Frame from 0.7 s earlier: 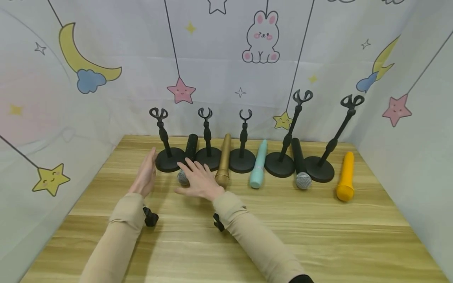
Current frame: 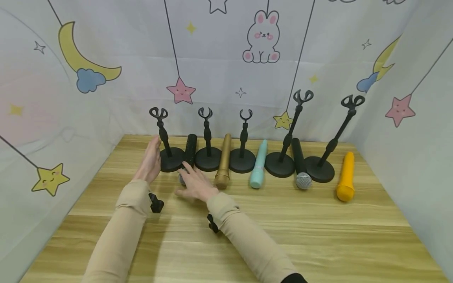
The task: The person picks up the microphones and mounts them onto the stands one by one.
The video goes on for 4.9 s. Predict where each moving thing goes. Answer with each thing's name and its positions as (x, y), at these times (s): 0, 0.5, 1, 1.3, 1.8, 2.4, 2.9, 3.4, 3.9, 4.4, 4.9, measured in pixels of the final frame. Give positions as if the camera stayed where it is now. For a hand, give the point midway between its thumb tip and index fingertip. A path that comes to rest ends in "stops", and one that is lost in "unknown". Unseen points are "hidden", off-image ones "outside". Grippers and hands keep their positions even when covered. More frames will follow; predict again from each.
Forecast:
black microphone with silver mesh head: (189, 159) (189, 161) (190, 164) (192, 168) (197, 170) (206, 174) (216, 178) (225, 181) (250, 183) (272, 186) (278, 179)
black round-base microphone stand: (166, 141) (166, 141) (165, 142) (164, 142) (164, 145) (163, 147) (163, 152) (166, 160) (172, 169) (186, 181) (202, 190)
left hand: (156, 136) (158, 131) (158, 132) (158, 132) (159, 132) (160, 134) (161, 136) (159, 141) (165, 149) (184, 164) (202, 171)
right hand: (174, 180) (176, 184) (180, 188) (186, 187) (196, 183) (208, 177) (218, 170) (231, 164) (253, 158) (276, 152) (275, 156)

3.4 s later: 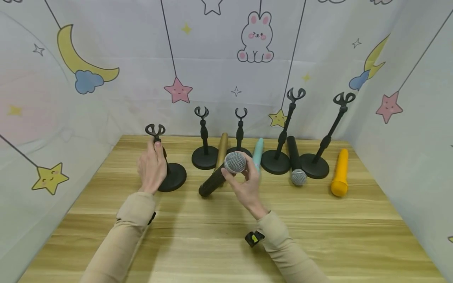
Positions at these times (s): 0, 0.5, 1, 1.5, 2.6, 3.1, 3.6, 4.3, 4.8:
black microphone with silver mesh head: (220, 176) (244, 178) (265, 180) (272, 173) (272, 142) (260, 134) (255, 142) (249, 148) (247, 146)
black round-base microphone stand: (163, 158) (169, 167) (183, 178) (198, 186) (233, 195) (238, 193) (241, 191) stops
left hand: (156, 139) (162, 147) (181, 162) (198, 168) (233, 180) (241, 177) (243, 174) stops
right hand: (226, 161) (247, 154) (269, 148) (269, 152) (269, 125) (246, 121) (238, 134) (237, 148) (234, 143)

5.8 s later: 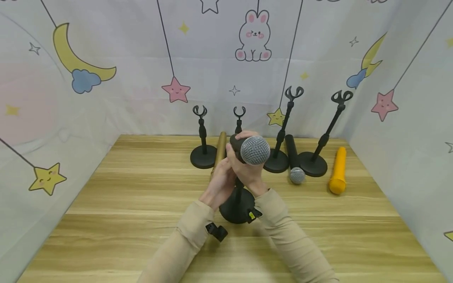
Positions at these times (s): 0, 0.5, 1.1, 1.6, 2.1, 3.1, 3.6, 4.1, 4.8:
left hand: (238, 155) (233, 158) (236, 155) (235, 156) (234, 155) (234, 154) (235, 153) (227, 148) (238, 156)

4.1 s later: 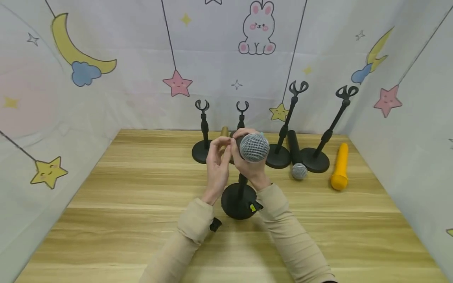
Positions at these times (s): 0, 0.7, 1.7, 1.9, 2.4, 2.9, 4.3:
left hand: (230, 144) (241, 152) (242, 150) (243, 150) (244, 151) (242, 150) (235, 145)

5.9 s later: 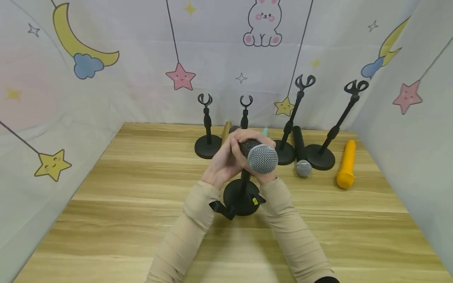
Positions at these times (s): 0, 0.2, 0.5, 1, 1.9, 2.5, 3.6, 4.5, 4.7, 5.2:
left hand: (240, 132) (241, 132) (238, 133) (238, 140) (237, 145) (240, 162) (250, 186) (248, 192) stops

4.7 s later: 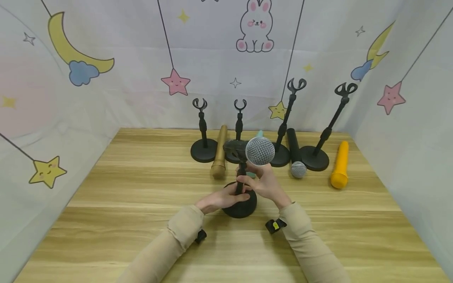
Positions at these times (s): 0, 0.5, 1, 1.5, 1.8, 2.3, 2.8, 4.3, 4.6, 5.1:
black microphone with silver mesh head: (248, 150) (248, 150) (248, 150) (248, 150) (248, 151) (252, 121) (252, 116) stops
black round-base microphone stand: (241, 181) (241, 181) (241, 181) (241, 180) (241, 180) (243, 170) stops
left hand: (246, 193) (244, 195) (244, 195) (244, 194) (242, 179) (241, 180) (243, 174) (241, 178) (242, 190) (240, 193)
right hand: (234, 172) (234, 174) (236, 177) (238, 170) (237, 166) (239, 148) (239, 143) (236, 148) (232, 170) (233, 176)

